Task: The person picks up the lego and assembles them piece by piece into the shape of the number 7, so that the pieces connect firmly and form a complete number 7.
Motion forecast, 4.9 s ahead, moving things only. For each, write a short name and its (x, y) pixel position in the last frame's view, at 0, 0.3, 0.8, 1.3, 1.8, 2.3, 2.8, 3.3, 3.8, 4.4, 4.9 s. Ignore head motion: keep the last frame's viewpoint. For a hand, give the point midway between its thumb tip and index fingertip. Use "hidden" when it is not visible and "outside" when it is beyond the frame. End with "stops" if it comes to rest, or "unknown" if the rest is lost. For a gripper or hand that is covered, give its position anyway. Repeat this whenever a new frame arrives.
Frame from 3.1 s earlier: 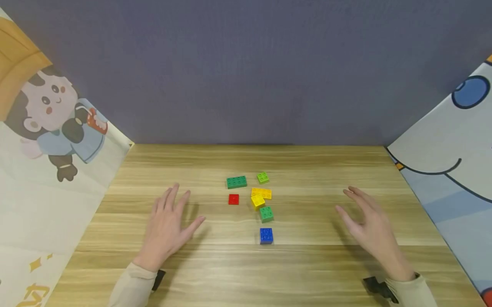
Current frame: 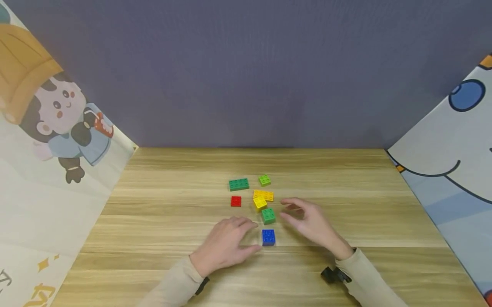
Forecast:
blue square lego brick: (268, 237) (268, 237) (268, 237) (269, 237) (269, 237) (264, 232) stops
green square lego brick: (268, 216) (268, 216) (268, 216) (268, 216) (268, 216) (270, 213) (273, 212) (276, 210) (277, 209) (275, 212) (274, 213)
left hand: (261, 239) (265, 239) (267, 239) (267, 239) (267, 239) (263, 234) (263, 231) stops
right hand: (283, 210) (279, 211) (274, 215) (272, 216) (272, 216) (274, 215) (278, 213) (281, 211) (282, 211) (280, 213) (279, 215)

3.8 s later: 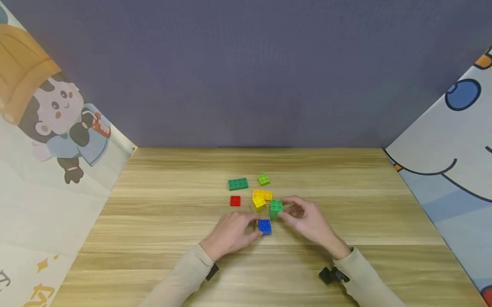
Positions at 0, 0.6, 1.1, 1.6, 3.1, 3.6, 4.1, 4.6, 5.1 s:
green square lego brick: (276, 208) (274, 211) (273, 212) (273, 216) (267, 221) stops
right hand: (281, 210) (279, 212) (278, 214) (278, 217) (272, 224) stops

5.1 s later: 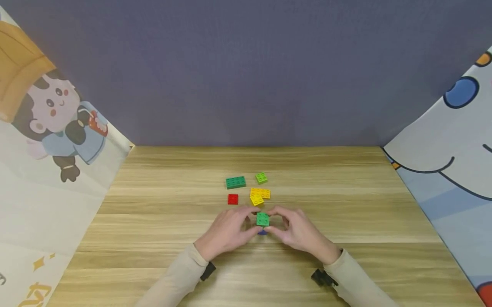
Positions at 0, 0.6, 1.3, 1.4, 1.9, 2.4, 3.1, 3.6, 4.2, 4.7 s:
left hand: (264, 222) (265, 224) (265, 223) (265, 223) (257, 213) (259, 201) (259, 201) (257, 202) (252, 203) (251, 205)

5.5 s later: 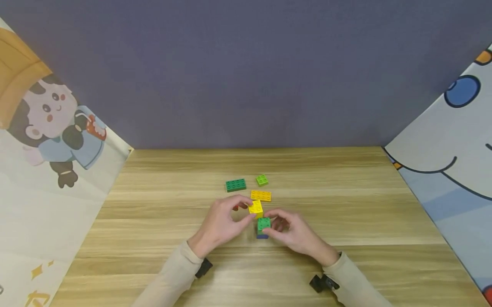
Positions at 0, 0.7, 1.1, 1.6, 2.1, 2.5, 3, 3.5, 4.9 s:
yellow square lego brick: (256, 209) (258, 211) (260, 213) (262, 214) (263, 216) (263, 217) stops
left hand: (255, 213) (258, 216) (260, 217) (262, 218) (263, 220) (264, 222) stops

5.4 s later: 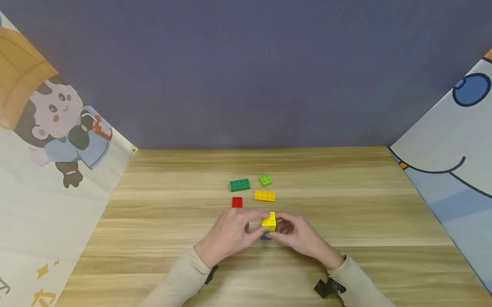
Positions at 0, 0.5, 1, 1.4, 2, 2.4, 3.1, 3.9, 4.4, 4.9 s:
left hand: (271, 226) (271, 225) (271, 223) (271, 223) (272, 224) (274, 224) (262, 218) (261, 206) (265, 202) (267, 200)
right hand: (269, 230) (269, 224) (273, 220) stops

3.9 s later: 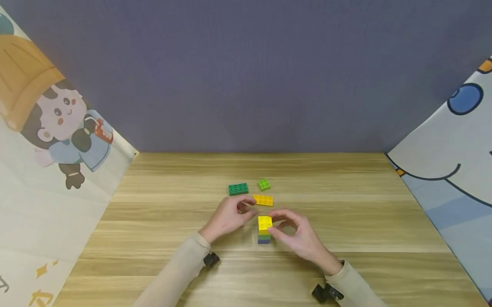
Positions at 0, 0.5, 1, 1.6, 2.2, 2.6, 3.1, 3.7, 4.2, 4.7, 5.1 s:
left hand: (259, 209) (263, 205) (264, 204) (265, 202) (264, 202) (264, 201) (264, 201) (262, 201) stops

